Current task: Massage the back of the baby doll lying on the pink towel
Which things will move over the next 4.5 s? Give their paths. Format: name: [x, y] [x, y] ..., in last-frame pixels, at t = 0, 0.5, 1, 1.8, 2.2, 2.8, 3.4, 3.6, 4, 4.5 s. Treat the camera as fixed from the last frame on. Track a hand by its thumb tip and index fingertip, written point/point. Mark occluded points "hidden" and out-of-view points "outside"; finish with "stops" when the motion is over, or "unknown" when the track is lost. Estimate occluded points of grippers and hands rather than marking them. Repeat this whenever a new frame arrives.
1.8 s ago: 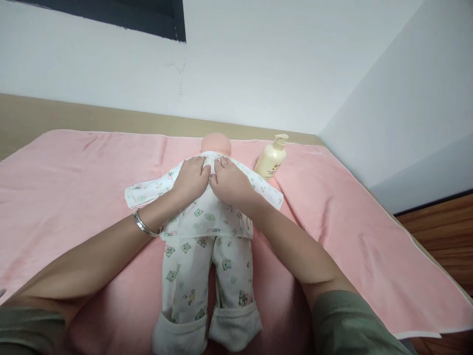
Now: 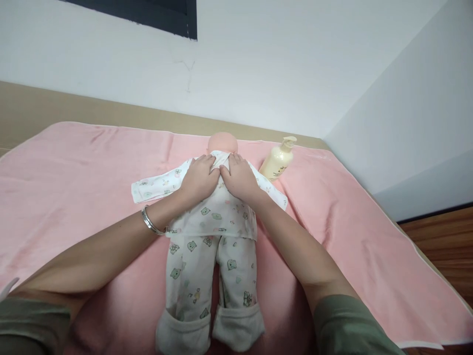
left hand: [215, 167]/[219, 169] [212, 164]/[216, 158] [213, 166]/[216, 158] [212, 163]/[214, 166] [215, 165]/[215, 166] [215, 167]/[217, 166] [215, 167]/[217, 169] [213, 160]/[213, 168] [217, 169]/[219, 172] [215, 164]/[216, 169]
right hand: [222, 164]/[226, 158] [221, 164]/[227, 156] [225, 165]/[226, 158] [220, 176]/[220, 167] [221, 169]/[227, 161] [226, 164]/[229, 160] [225, 164]/[230, 153] [219, 173]/[223, 159] [229, 160]/[228, 162] [223, 169]/[221, 156]

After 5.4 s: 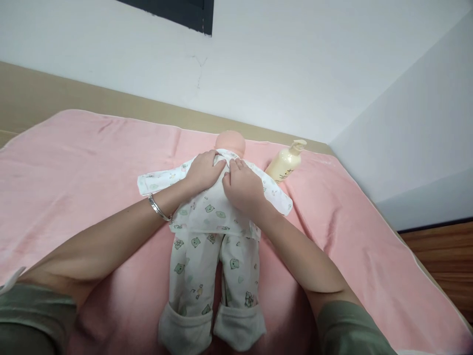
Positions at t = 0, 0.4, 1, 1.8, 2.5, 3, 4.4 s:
left hand: [223, 159]/[222, 157] [225, 169]/[226, 164] [223, 171]/[221, 173] [221, 168]/[224, 170] [221, 169]/[223, 172] [217, 161]/[222, 157] [217, 162]/[221, 158]
right hand: [228, 171]/[228, 163] [231, 161]/[233, 161] [231, 162]/[234, 160] [228, 163]/[236, 157] [230, 164]/[235, 153] [223, 175]/[220, 156] [227, 167]/[226, 150]

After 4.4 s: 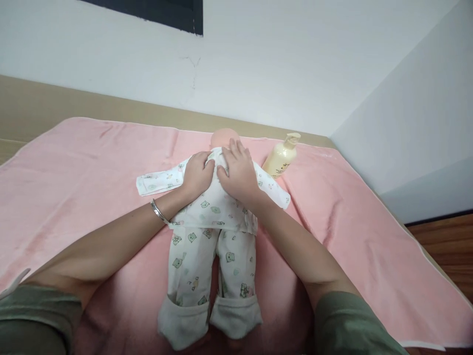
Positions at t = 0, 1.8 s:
left hand: [212, 159]/[217, 155] [277, 114]/[290, 117]
right hand: [222, 164]/[220, 148] [277, 127]/[273, 132]

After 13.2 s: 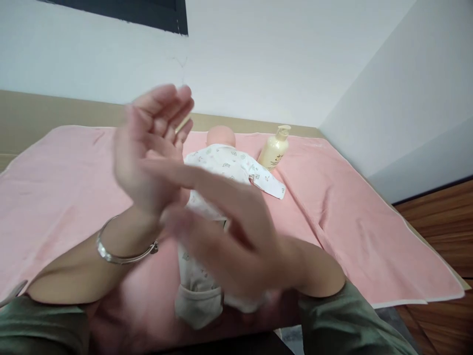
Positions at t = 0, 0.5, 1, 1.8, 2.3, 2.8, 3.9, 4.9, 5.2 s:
left hand: [134, 114]/[176, 90] [213, 155]/[217, 152] [209, 158]/[214, 150] [208, 159]/[215, 150] [208, 158]/[215, 150] [208, 158]/[215, 150] [216, 162]/[217, 158] [213, 156]/[214, 164] [214, 159]/[218, 167]

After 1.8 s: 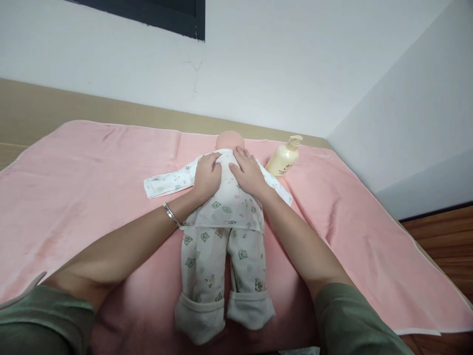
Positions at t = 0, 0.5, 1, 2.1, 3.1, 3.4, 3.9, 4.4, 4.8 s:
left hand: [217, 164]/[224, 155] [217, 163]/[224, 155] [216, 163]/[224, 155] [225, 168]/[225, 164] [222, 162]/[222, 169] [223, 165]/[226, 172] [225, 169]/[225, 176] [224, 166]/[226, 173] [223, 164]/[224, 170]
right hand: [230, 164]/[232, 150] [228, 165]/[222, 152] [223, 174]/[221, 156] [231, 165]/[232, 153] [229, 168]/[230, 159] [230, 163]/[237, 158] [232, 162]/[235, 159] [231, 161]/[234, 158] [231, 161]/[232, 163]

